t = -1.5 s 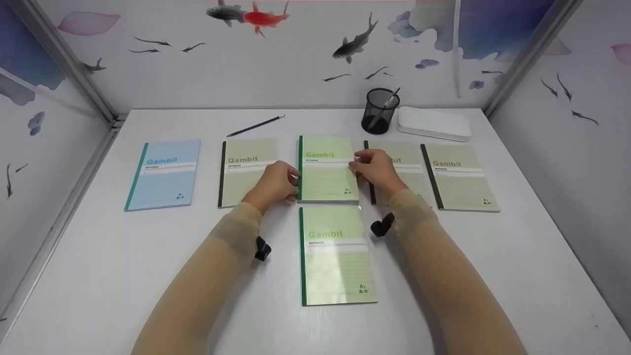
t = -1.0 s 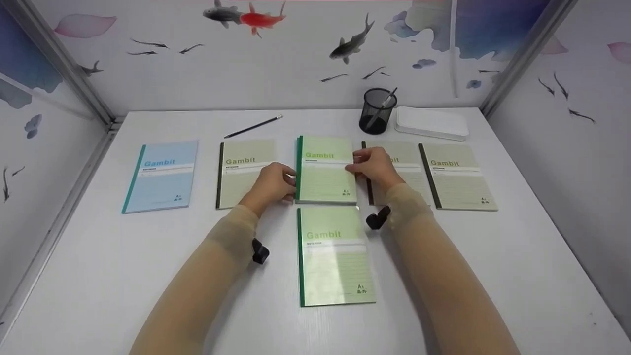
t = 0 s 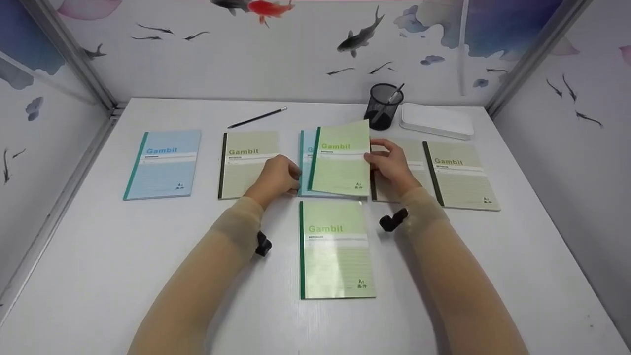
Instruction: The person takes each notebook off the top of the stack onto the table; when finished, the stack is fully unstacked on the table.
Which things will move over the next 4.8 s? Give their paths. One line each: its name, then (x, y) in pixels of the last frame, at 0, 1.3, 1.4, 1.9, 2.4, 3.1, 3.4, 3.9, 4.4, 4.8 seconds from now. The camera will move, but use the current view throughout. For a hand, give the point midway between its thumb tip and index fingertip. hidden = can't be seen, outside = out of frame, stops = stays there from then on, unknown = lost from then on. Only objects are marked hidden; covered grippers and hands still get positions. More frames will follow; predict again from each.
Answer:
green Gambit notebook: (340, 158) (387, 192) (390, 196) (408, 226) (415, 244) (412, 249) stops
left hand: (306, 180) (305, 180) (305, 180) (304, 181) (304, 181) (305, 180) (305, 181) (305, 181) (306, 171) (308, 167)
right hand: (371, 151) (418, 180) (421, 184) (436, 211) (443, 232) (441, 241) (440, 243) (400, 205) (366, 170) (359, 167)

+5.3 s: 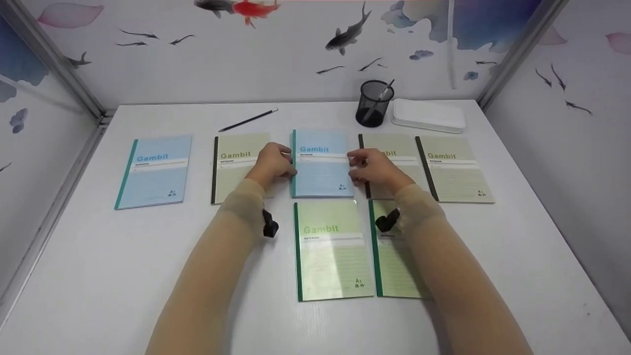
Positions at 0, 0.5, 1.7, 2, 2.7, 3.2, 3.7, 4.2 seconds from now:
blue Gambit notebook: (320, 162) (322, 161) (312, 160) (308, 151) (291, 148) (271, 194) (248, 239) (246, 245)
left hand: (299, 163) (301, 160) (290, 157) (284, 153) (262, 155) (243, 197) (221, 235) (221, 245)

